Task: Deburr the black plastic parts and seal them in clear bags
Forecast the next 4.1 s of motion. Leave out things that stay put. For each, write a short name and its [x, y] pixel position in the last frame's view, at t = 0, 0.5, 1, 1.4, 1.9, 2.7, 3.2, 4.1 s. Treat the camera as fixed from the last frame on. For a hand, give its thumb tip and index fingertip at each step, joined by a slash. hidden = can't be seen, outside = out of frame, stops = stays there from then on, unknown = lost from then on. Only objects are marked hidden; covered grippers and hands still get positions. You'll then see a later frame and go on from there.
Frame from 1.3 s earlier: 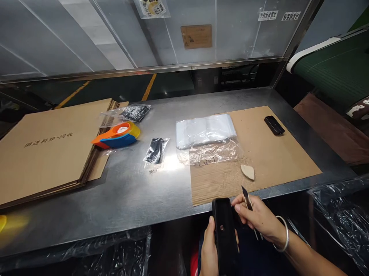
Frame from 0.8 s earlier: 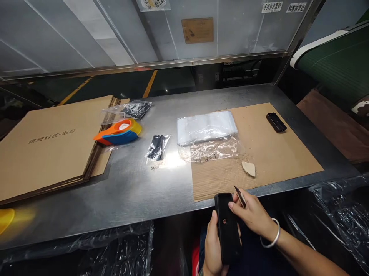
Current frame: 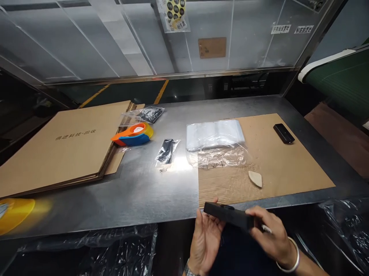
black plastic shell: [229, 215] [230, 239] [233, 239] [234, 240] [238, 244] [239, 245] stops
metal deburring knife: [266, 228] [246, 220] [243, 219] [244, 221] [241, 227] [242, 230] [242, 224] [241, 227]
left hand: [203, 207]/[216, 201] [225, 226]/[224, 210] [230, 232]/[226, 208] [229, 226]/[225, 207] [231, 228]/[222, 210] [231, 230]/[221, 210] [230, 228]/[222, 210] [235, 232]/[225, 211]
right hand: [248, 226]/[246, 217] [251, 223]/[242, 225] [246, 221]/[242, 226] [247, 224]/[244, 232] [245, 231]/[244, 238] [247, 234]/[247, 242] [245, 226]/[244, 235] [244, 230]/[244, 238]

